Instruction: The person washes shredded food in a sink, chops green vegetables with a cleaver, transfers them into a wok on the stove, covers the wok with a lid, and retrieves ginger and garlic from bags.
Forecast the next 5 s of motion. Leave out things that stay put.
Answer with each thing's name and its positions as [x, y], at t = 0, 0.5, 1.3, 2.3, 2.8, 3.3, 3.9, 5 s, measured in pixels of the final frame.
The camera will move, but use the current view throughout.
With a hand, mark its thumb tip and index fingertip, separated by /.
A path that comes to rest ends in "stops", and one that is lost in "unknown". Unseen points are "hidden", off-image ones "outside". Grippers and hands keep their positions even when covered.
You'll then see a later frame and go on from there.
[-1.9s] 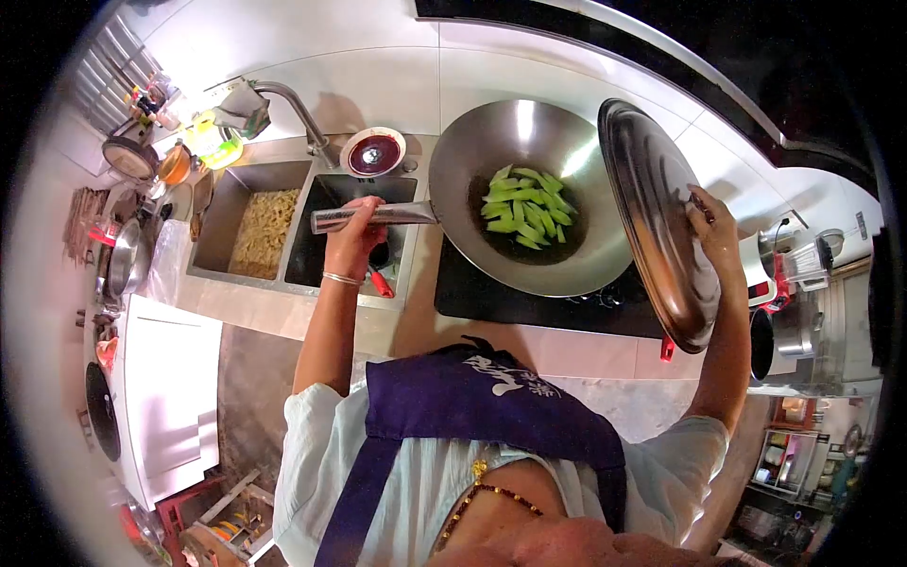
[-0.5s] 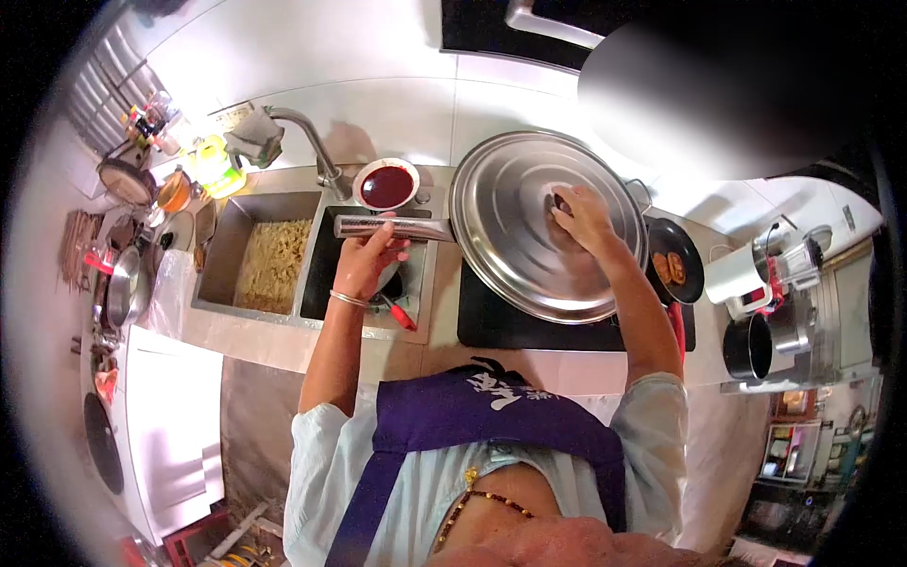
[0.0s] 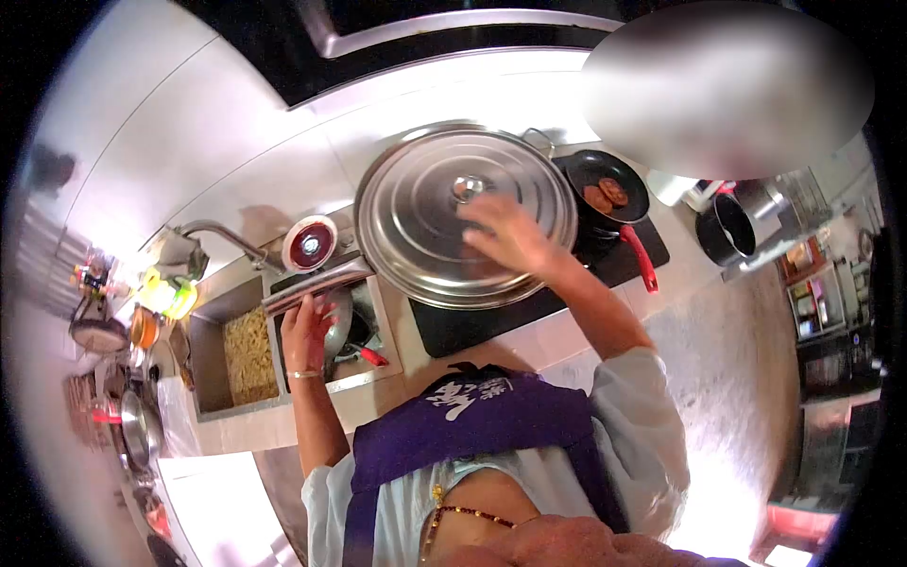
left hand: [307, 298]/[315, 294] [353, 327]/[359, 325] [383, 327]/[389, 325] [399, 329]/[403, 328] [425, 331]/[428, 330] [434, 380]/[437, 378] [475, 512]/[476, 509] [488, 516]/[490, 514]
right hand: [476, 238]/[469, 218] [546, 276]/[554, 278] [549, 285]/[542, 271] [551, 275]/[545, 264] [553, 274]/[548, 265] [549, 279]/[552, 271] [542, 277]/[546, 261] [543, 271]/[548, 255]

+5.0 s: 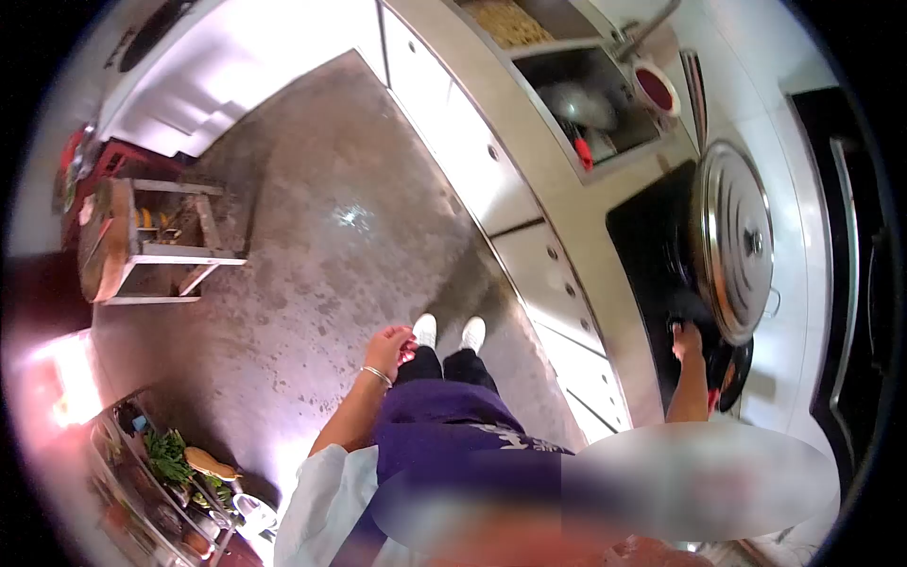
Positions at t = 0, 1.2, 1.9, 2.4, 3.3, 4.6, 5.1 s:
left hand: [407, 329]/[409, 331] [418, 335]/[425, 341] [396, 337]/[400, 334] [484, 324]/[483, 322] outside outside outside
right hand: [675, 324]/[684, 326] [673, 327]/[680, 321] [677, 336]/[694, 334] [506, 501]/[503, 501] outside outside outside

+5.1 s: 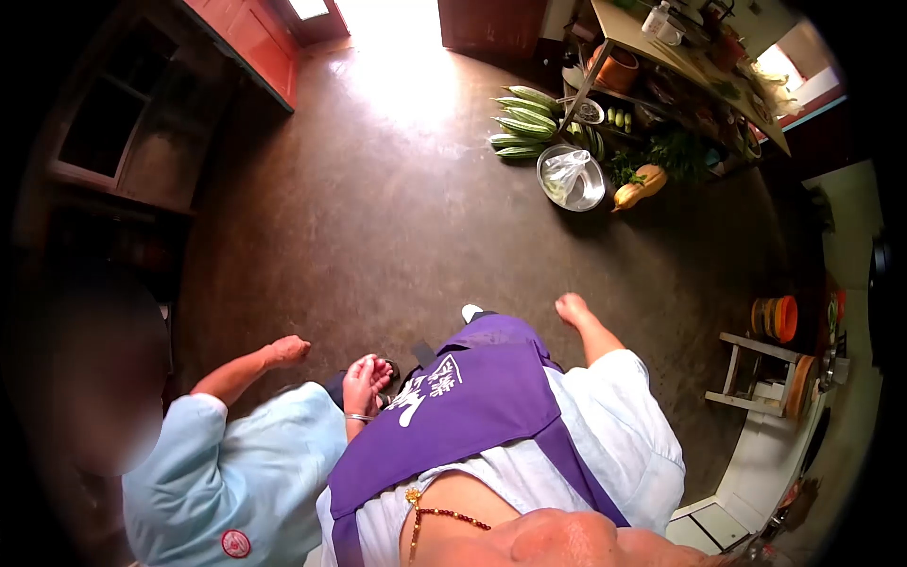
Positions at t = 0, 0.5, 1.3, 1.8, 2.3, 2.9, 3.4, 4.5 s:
left hand: [368, 361]/[375, 358] [279, 243]/[284, 242] [197, 154]/[198, 156] [178, 143]/[179, 145] [183, 91]/[185, 91] [228, 82]/[228, 84] [241, 87]/[241, 88] [239, 73]/[240, 74]
right hand: [557, 305]/[560, 313] [384, 195]/[388, 195] [323, 104]/[329, 105] [216, 83]/[219, 85] [225, 81]/[226, 82] [249, 71]/[254, 72] [253, 76]/[256, 75] [247, 67]/[250, 65]

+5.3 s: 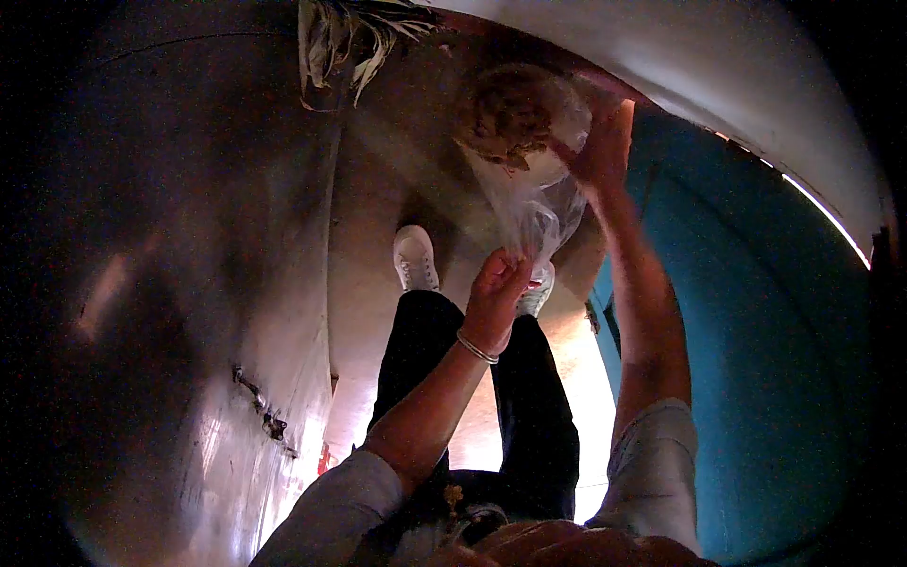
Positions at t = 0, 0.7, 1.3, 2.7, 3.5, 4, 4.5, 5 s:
large ginger root cluster: [505, 125] [483, 148] [526, 139] [564, 215] [488, 262] [490, 264] [499, 262] [506, 263]
clear plastic bag with red lettering: [530, 196] [531, 182] [527, 247] [534, 325] [521, 309] [514, 306] [520, 306] [524, 307]
small ginger root cluster: hidden hidden hidden [520, 133] [520, 133] [548, 151] [584, 179] [624, 202]
small white plastic bag: hidden hidden hidden [506, 155] [506, 155] [538, 150] [603, 158] [648, 177]
left hand: [525, 263]/[526, 259] [508, 259]/[514, 215] [510, 308]/[518, 273] [549, 343]/[539, 329] [490, 269]/[493, 265] [500, 275]/[497, 275] [503, 272]/[504, 273] [512, 273]/[505, 270]
right hand: [566, 128]/[580, 98] [547, 239]/[540, 227] [507, 398]/[494, 390] [573, 239]/[575, 209] [518, 239]/[509, 211] [542, 154]/[539, 142] [600, 204]/[611, 176] [637, 229]/[652, 207]

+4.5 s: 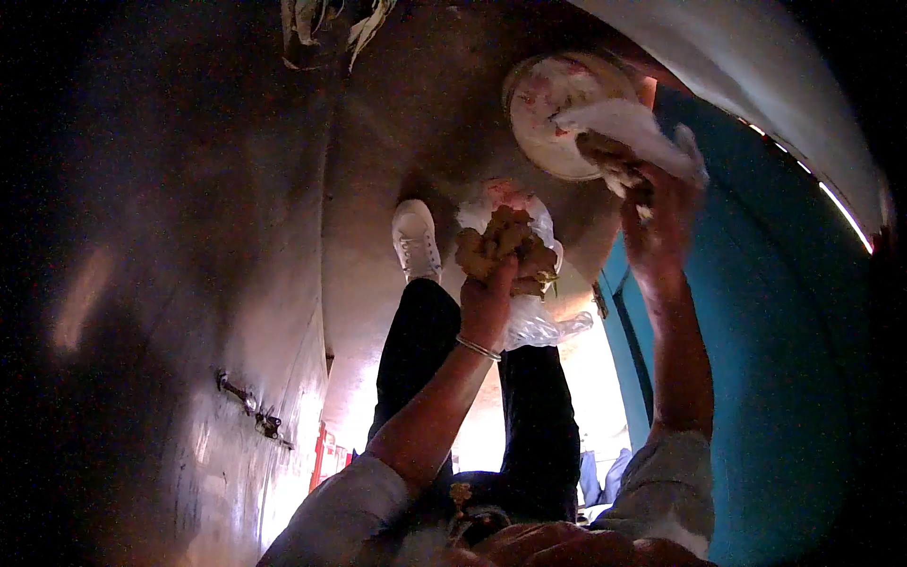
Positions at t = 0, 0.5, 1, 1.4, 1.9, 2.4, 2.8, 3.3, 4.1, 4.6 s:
large ginger root cluster: [506, 251] [510, 252] [515, 252] [513, 250] [510, 250] [510, 248] [509, 241] [485, 266] [465, 502] outside
clear plastic bag with red lettering: [527, 295] [533, 297] [535, 297] [529, 291] [527, 290] [528, 292] [525, 292] [497, 329] [602, 416] [543, 566]
small ginger root cluster: [615, 162] [659, 191] [555, 112] [537, 113] [537, 113] [537, 113] [537, 113] [537, 113] [537, 113] hidden
small white plastic bag: [641, 137] [691, 165] [603, 118] [573, 116] [574, 124] [573, 122] [582, 122] [705, 214] stops
left hand: [510, 261]/[511, 260] [520, 262]/[511, 256] [522, 261]/[519, 254] [518, 259]/[517, 257] [527, 273]/[511, 256] [520, 263]/[510, 255] [513, 248]/[509, 248] [458, 285]/[492, 268] [382, 553]/[553, 467] outside
right hand: [625, 189]/[640, 158] [664, 219]/[683, 196] [546, 111]/[548, 102] [583, 127]/[582, 105] [562, 112]/[555, 107] [551, 113]/[547, 99] [595, 113]/[585, 106] [668, 205]/[648, 186] [635, 377]/[612, 334] [678, 445]/[640, 376]

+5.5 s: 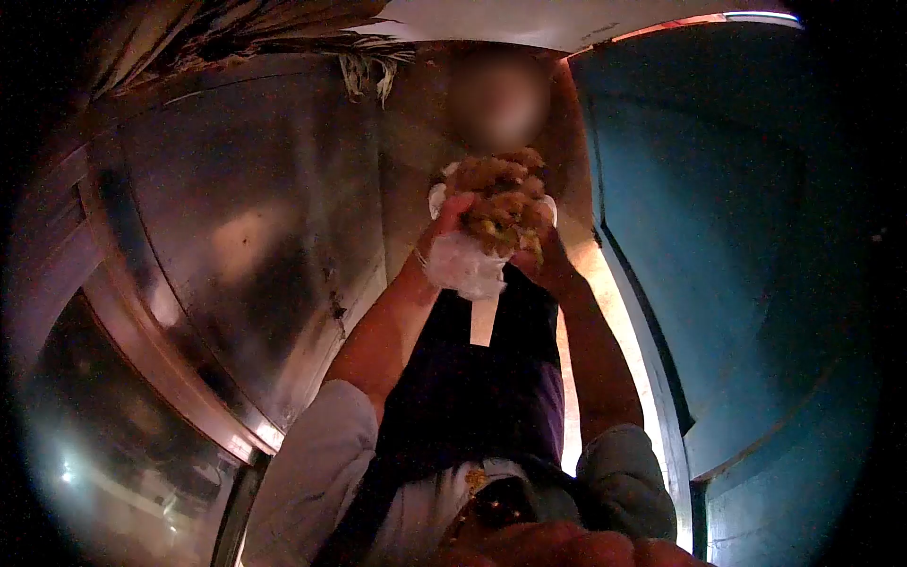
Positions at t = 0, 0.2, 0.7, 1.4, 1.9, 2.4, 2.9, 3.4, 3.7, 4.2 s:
large ginger root cluster: [500, 198] [515, 187] [501, 102] [512, 104] stops
clear plastic bag with red lettering: [471, 265] [507, 259] [548, 211] [537, 242] [554, 308] [584, 451] [520, 489] [555, 457] [546, 460] [497, 530]
left hand: [467, 194]/[506, 188] [494, 184]/[523, 180] [521, 114]/[508, 118] [526, 272]/[520, 251] [492, 361]/[491, 333] [463, 545]/[456, 510] outside [415, 493]/[397, 468] [468, 534]/[456, 511] outside
right hand: [528, 218]/[517, 188] [536, 220]/[529, 203] [572, 234]/[578, 220] [559, 268]/[562, 251] [614, 312]/[619, 290] [667, 418]/[691, 408] [486, 420]/[483, 382] [572, 448]/[615, 398] [567, 445]/[587, 409] [487, 434]/[493, 388]

